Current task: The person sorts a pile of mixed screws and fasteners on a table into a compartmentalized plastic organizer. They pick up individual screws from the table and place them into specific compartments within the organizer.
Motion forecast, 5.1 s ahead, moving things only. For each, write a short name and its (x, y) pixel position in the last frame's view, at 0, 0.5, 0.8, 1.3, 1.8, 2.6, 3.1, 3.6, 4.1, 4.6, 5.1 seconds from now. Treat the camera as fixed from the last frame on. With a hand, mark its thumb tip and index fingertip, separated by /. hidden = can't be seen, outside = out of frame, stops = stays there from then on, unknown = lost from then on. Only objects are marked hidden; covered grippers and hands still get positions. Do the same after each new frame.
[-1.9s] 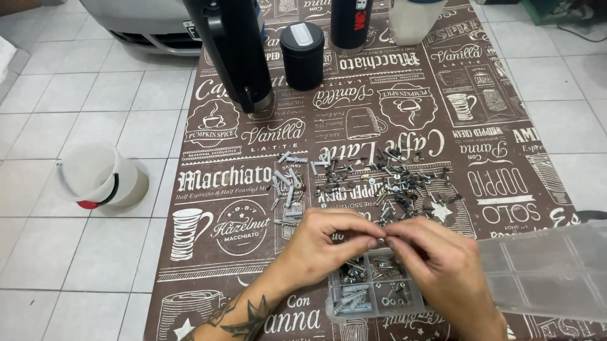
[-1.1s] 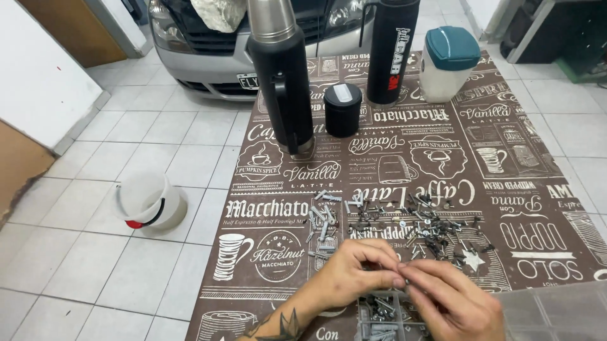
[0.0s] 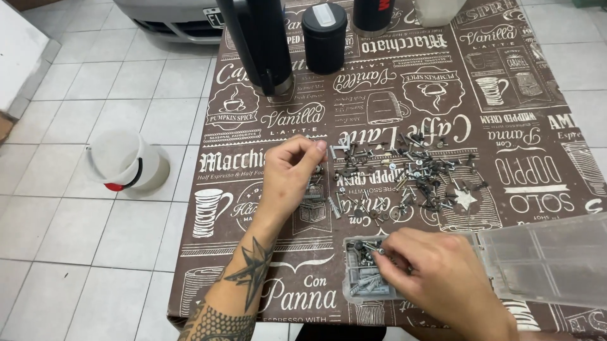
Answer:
small dark screw: hidden hidden hidden (385, 192) (410, 230) hidden hidden hidden hidden hidden hidden
long silver screw: hidden hidden hidden hidden hidden hidden hidden hidden hidden (390, 207) (401, 215)
left hand: (324, 145)/(326, 162) (367, 180)/(375, 148) (353, 173)/(362, 166) (379, 193)/(387, 186) (397, 233)/(405, 228) (370, 181)/(384, 167) (385, 199)/(386, 185) (365, 196)/(380, 194) (357, 184)/(364, 180) (389, 212)/(398, 199) (399, 224)/(403, 203)
right hand: (377, 255)/(389, 262) (373, 257)/(386, 252) (376, 256)/(381, 246) (397, 233)/(397, 207) (411, 230)/(406, 221) (434, 245)/(430, 224) (448, 228)/(448, 209) (461, 219)/(463, 203) (440, 221)/(438, 203) (395, 222)/(395, 206) (402, 220)/(397, 207)

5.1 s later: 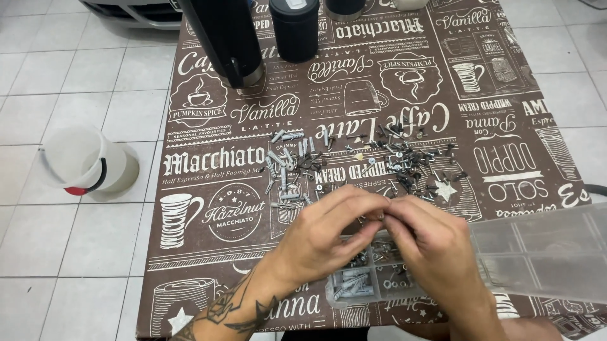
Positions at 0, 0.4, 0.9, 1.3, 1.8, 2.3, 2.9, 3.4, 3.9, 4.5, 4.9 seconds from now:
long silver screw: (383, 215) (384, 221) (404, 233) (460, 274) hidden hidden hidden hidden hidden hidden hidden
silver bolt: hidden hidden hidden hidden hidden hidden hidden (399, 224) (398, 229) (357, 254) hidden
left hand: (382, 226)/(386, 205) (382, 230)/(388, 208) (385, 234)/(388, 228) (378, 219)/(382, 217) (360, 194)/(360, 197) (382, 178)/(433, 163) (368, 173)/(371, 169) (394, 219)/(403, 220) (388, 223)/(390, 217) (311, 136)/(323, 118) (336, 155)/(343, 140)
right hand: (385, 219)/(378, 206) (384, 221)/(381, 211) (418, 241)/(421, 229) (472, 280)/(469, 276) (449, 251)/(444, 224) (386, 305)/(380, 263) (402, 269)/(396, 236) (398, 226)/(408, 217) (403, 232)/(404, 229) (356, 261)/(360, 253) (361, 257)/(364, 244)

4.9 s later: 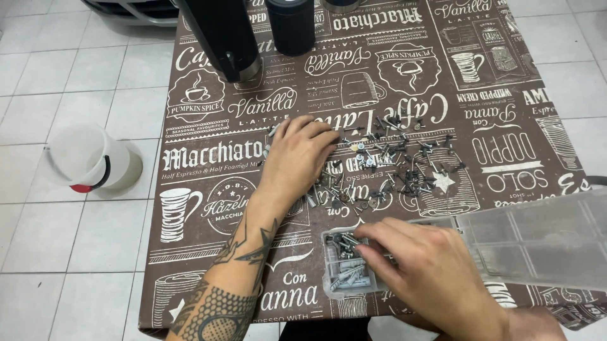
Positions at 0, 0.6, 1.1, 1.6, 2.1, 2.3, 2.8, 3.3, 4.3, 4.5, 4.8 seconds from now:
long screw with wide dark head: hidden (375, 186) (393, 219) (418, 219) (419, 225) (417, 221) (424, 222) (465, 219) (399, 212) (399, 213) (402, 229)
left hand: (332, 148)/(340, 133) (371, 182)/(380, 172) (394, 212)/(399, 200) (408, 221)/(413, 208) (412, 233)/(414, 212) (412, 230)/(416, 207) (413, 234)/(412, 210) (363, 166)/(368, 158) (390, 213)/(396, 205) (391, 214)/(399, 208) (394, 224)/(404, 225)
right hand: (357, 249)/(360, 236) (380, 218)/(387, 195) (395, 216)/(386, 202) (416, 222)/(412, 206) (430, 230)/(427, 218) (435, 226)/(421, 218) (431, 227)/(436, 214) (468, 227)/(470, 213) (399, 220)/(407, 206) (395, 222)/(407, 206) (389, 237)/(401, 220)

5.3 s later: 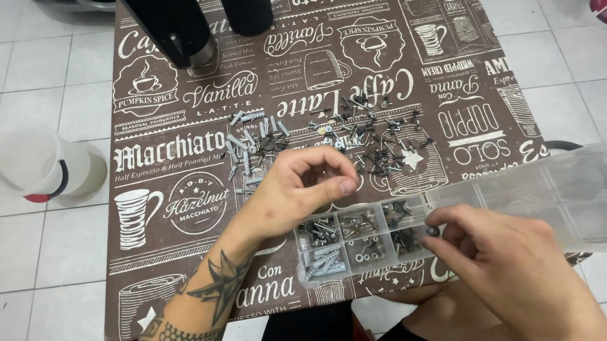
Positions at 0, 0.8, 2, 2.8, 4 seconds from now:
dark round-headed screw: hidden hidden (368, 210) (424, 220) hidden
left hand: (352, 187)/(354, 186) (325, 178)/(368, 171) (359, 207)/(371, 189) (357, 191)/(366, 181) (331, 175)/(362, 167)
right hand: (428, 246)/(433, 230) (422, 248)/(418, 212) (373, 219)/(377, 204) (427, 229)/(427, 213) (425, 244)/(417, 213)

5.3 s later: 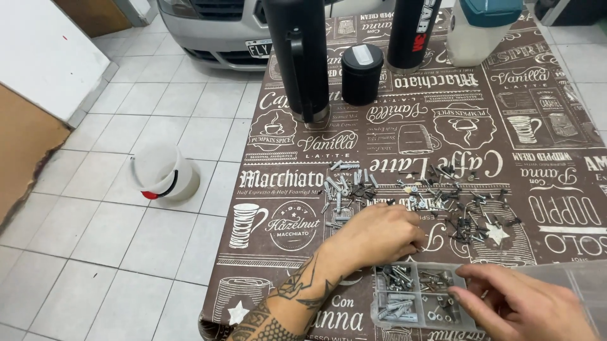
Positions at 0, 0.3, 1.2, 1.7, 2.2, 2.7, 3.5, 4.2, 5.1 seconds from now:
dark metal screw: hidden hidden (461, 256) (463, 264) (473, 276) (491, 308) hidden hidden hidden
small thin screw: hidden hidden hidden hidden hidden hidden hidden (440, 222) (457, 260)
left hand: (414, 252)/(413, 250) (413, 237)/(415, 233) (455, 259)/(466, 244) (460, 263)/(469, 240) (470, 275)/(475, 264) (432, 222)/(445, 214) (430, 237)/(441, 232) (435, 223)/(448, 216) (449, 256)/(455, 231)
right hand: (458, 295)/(462, 268) (460, 292)/(463, 267) (462, 265)/(452, 247) (465, 278)/(460, 260) (481, 279)/(480, 270) (496, 320)/(500, 310) (507, 296)/(514, 277) (473, 274)/(475, 251) (458, 263)/(458, 251)

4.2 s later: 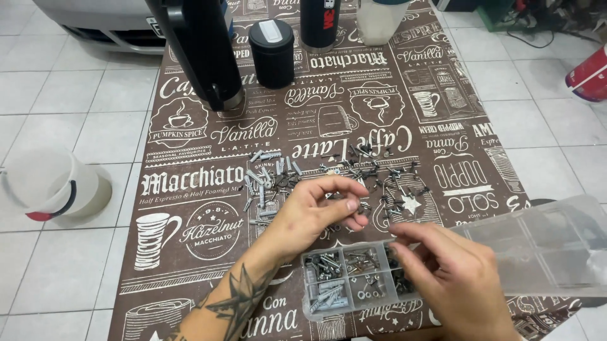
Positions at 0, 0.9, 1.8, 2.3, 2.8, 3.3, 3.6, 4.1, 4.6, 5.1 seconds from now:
small thin screw: (360, 205) (376, 243) (348, 262) hidden hidden hidden hidden hidden hidden hidden
small metal screw: hidden hidden hidden hidden hidden (362, 219) (375, 231) (380, 236) (359, 260) hidden
left hand: (355, 207)/(367, 197) (368, 240)/(372, 213) (320, 182)/(325, 179) (311, 201)/(308, 210) (308, 204)/(309, 212) (356, 222)/(360, 217) (372, 236)/(378, 228) (375, 243)/(380, 234) (339, 200)/(340, 206) (316, 190)/(318, 193)
right hand: (393, 251)/(393, 228) (376, 246)/(376, 234) (349, 273)/(348, 254) (370, 265)/(366, 242) (365, 264)/(366, 246) (369, 231)/(365, 209) (375, 232)/(370, 215) (378, 232)/(378, 223) (363, 264)/(365, 258) (357, 263)/(358, 253)

